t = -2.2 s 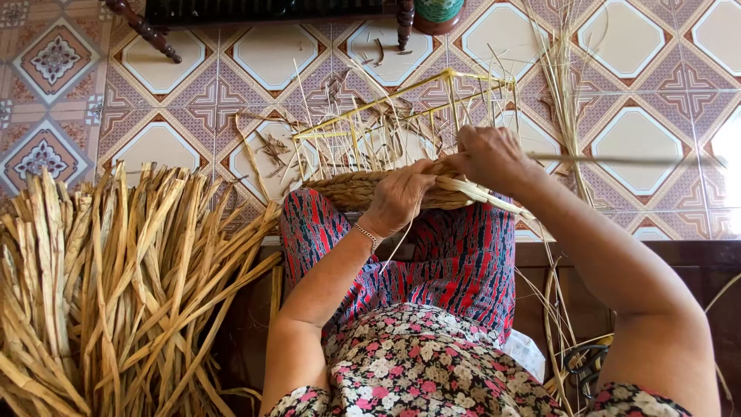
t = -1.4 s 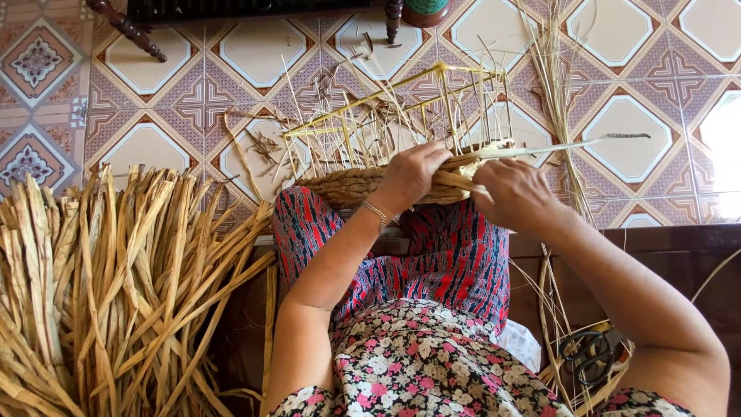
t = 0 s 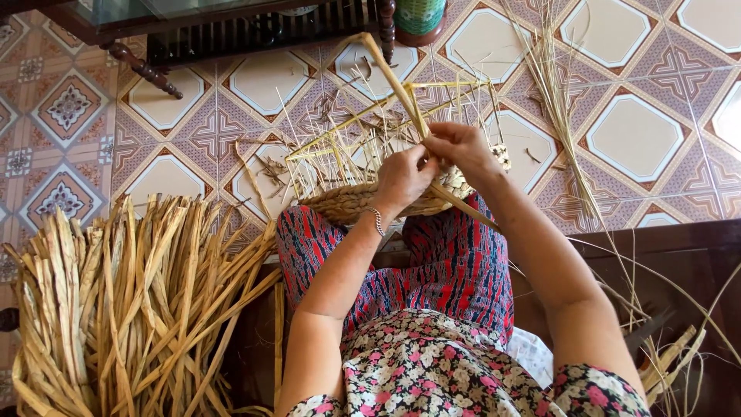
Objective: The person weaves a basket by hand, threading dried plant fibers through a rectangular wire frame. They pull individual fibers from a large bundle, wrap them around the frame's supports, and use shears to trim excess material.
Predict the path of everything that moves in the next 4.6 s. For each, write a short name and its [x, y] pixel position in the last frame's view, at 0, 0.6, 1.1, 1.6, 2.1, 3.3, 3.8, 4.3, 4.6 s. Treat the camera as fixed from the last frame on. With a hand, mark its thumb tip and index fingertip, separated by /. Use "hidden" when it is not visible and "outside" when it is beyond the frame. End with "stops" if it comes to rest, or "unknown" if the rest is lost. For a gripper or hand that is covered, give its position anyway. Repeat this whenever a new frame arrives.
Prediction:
dried fiber strand with a dark tip: [399, 90] [391, 109] [377, 141] [451, 189] [443, 180] [454, 208] [460, 187] [444, 181] [457, 176]
dried fiber strand with a pale tip: [465, 208] [433, 263] [404, 276] [397, 276] [398, 271] [431, 185] [482, 222] [439, 232] [436, 233]
left hand: [438, 160]/[435, 159] [393, 156]/[394, 159] [337, 178]/[336, 182] [329, 189]/[326, 188] [329, 191]/[329, 191] [340, 184]/[337, 192] [345, 211]/[346, 198] [341, 201]/[337, 197] [342, 204]/[336, 204]
right hand: [432, 141]/[429, 131] [421, 127]/[413, 134] [384, 168]/[381, 174] [495, 177]/[482, 179] [399, 249]/[401, 234] [372, 209]/[365, 184] [351, 187]/[352, 187] [371, 195]/[384, 193] [359, 197]/[377, 190]

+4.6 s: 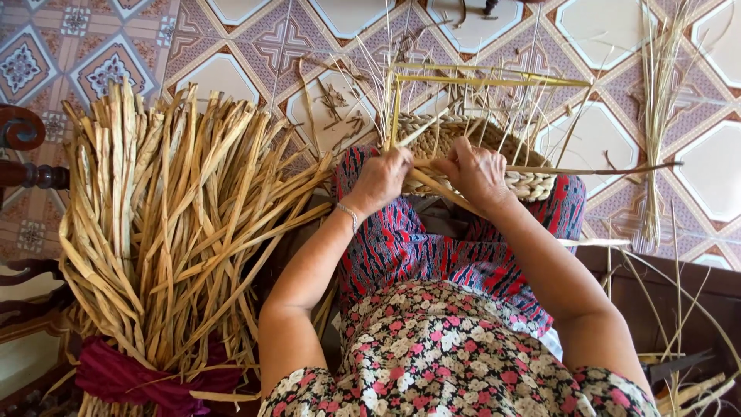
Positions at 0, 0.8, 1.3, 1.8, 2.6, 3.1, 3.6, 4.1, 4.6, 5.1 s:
dried fiber strand with a dark tip: [550, 170] [518, 194] [536, 145] [544, 150] [542, 167] [486, 235] [507, 200] [557, 168] [548, 162] [493, 215]
dried fiber strand with a pale tip: [504, 222] [536, 194] [486, 204] [480, 243] [483, 232] [495, 172] [508, 173] [505, 223] [496, 212] [502, 181]
left hand: [410, 164]/[405, 162] [432, 152]/[436, 159] [433, 174]/[426, 174] [437, 170]/[436, 155] [436, 166]/[435, 156] [433, 150]/[424, 146] [438, 156]/[446, 157] [452, 173]/[436, 171] [444, 167]/[447, 163] [441, 154]/[433, 156]
right hand: [434, 162]/[455, 160] [458, 177]/[466, 173] [459, 143]/[456, 135] [464, 149]/[475, 151] [444, 156]/[468, 156] [456, 169]/[473, 181] [467, 186]/[478, 190] [479, 153]/[492, 161] [462, 162]/[475, 160] [465, 171]/[484, 177]

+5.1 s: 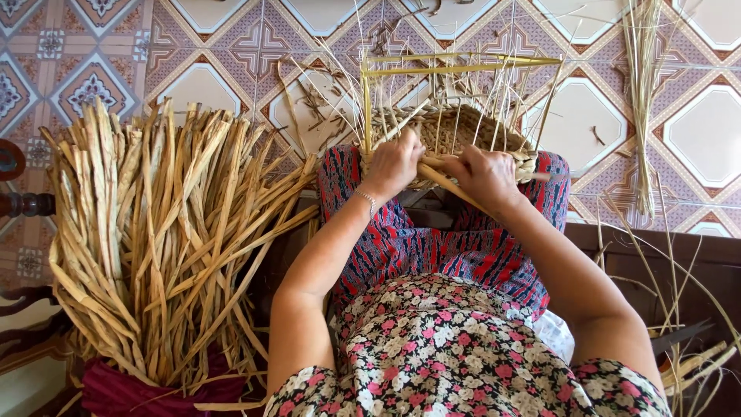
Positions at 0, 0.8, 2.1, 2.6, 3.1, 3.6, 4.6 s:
dried fiber strand with a dark tip: [480, 203] [489, 158] [483, 224] [470, 158] [478, 147] [454, 82] [455, 119]
dried fiber strand with a pale tip: [486, 168] [555, 194] [514, 174] [549, 182] [543, 179] [497, 214] [506, 225]
left hand: [424, 146]/[415, 149] [429, 165]/[442, 148] [437, 144]/[429, 147] [435, 139]/[430, 119] [452, 155]/[447, 156] [443, 150]/[448, 147] [451, 142]/[439, 146]
right hand: [448, 162]/[468, 165] [477, 156]/[483, 159] [457, 160]/[474, 159] [472, 156]/[484, 160] [475, 133]/[494, 131] [461, 137]/[457, 116] [480, 143]/[472, 151]

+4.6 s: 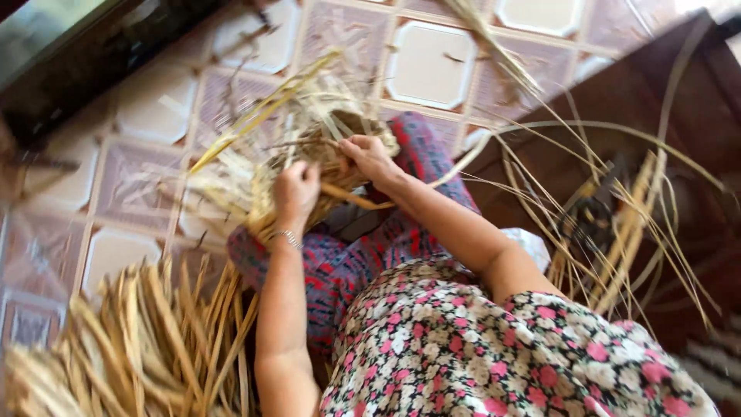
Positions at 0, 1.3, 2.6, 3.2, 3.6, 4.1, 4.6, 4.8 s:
woven basket on a rectangular wire frame: [303, 151] [290, 153] [290, 160] [290, 164] [283, 163] [289, 162] [298, 162] [291, 167]
black shears: [593, 208] [625, 182] [540, 147] [421, 179] [450, 167] [577, 179] [561, 190] [561, 190]
dried fiber strand with a dark tip: [303, 144] hidden hidden [368, 130] [358, 154] [351, 172] [355, 161] [335, 170]
dried fiber strand with a pale tip: [411, 195] [446, 150] [443, 126] [426, 162] [417, 164] [397, 179] [390, 184] [384, 190]
left hand: [314, 164]/[310, 173] [357, 182]/[356, 168] [343, 176]/[341, 173] [351, 166]/[349, 160] [353, 172]/[347, 157] [296, 185]/[289, 175] [301, 184]/[302, 166] [306, 172]/[304, 172]
right hand: [339, 147]/[341, 155] [609, 190]/[635, 185] [535, 150]/[521, 150] [423, 205]/[432, 155] [455, 162]/[446, 168] [567, 199]/[589, 192] [431, 166]/[430, 165] [338, 174]/[336, 157]

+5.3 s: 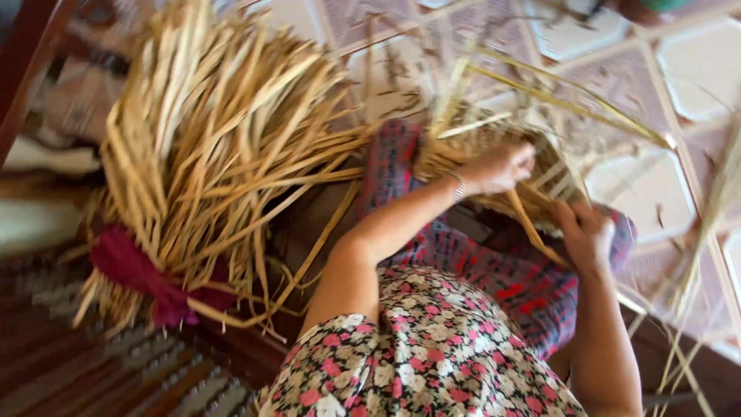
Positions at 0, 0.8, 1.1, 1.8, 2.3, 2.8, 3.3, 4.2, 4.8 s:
woven basket on a rectangular wire frame: [521, 151] [517, 140] [541, 154] [556, 154] [561, 151] [553, 151] stops
dried fiber strand with a dark tip: hidden hidden hidden [594, 213] [618, 211] hidden hidden hidden hidden
dried fiber strand with a pale tip: [544, 246] [571, 263] [594, 270] [608, 277] [549, 284] hidden hidden hidden hidden
long tan dried fiber strand: hidden [312, 99] [441, 144] [698, 334] [636, 295] [552, 306] [679, 218] [690, 280] [686, 302]
left hand: [530, 171]/[526, 166] [318, 104]/[319, 103] [437, 149]/[442, 143] [537, 198]/[537, 197] [512, 193]/[528, 188] [530, 178]/[539, 178] [539, 190]/[574, 160] [557, 213]/[554, 201] [551, 187]/[551, 190]
right hand: [560, 204]/[565, 216] [522, 190]/[526, 186] [504, 167]/[512, 138] unknown

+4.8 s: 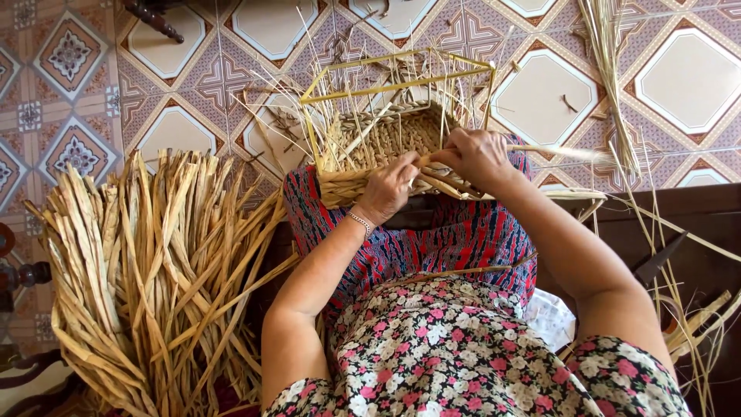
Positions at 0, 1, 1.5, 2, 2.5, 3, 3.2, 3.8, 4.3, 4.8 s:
long tan dried fiber strand: [567, 195] [555, 226] [577, 182] [604, 148] [578, 156] [566, 202] [566, 202] [599, 187] [546, 214] [548, 224]
left hand: [413, 163]/[414, 166] [422, 147]/[419, 158] [430, 155]/[438, 152] [446, 161]/[436, 159] [425, 161]/[422, 163] [427, 145]/[424, 138] [429, 150]/[436, 143] [456, 170]/[437, 171] [452, 161]/[445, 146] [441, 166]/[429, 169]
right hand: [430, 157]/[454, 153] [607, 171]/[637, 134] [471, 160]/[483, 164] [469, 143]/[483, 147] [442, 159]/[464, 152] [457, 179]/[473, 170] [461, 185]/[473, 179] [462, 145]/[462, 141] [471, 148]/[467, 153] [451, 157]/[476, 152]

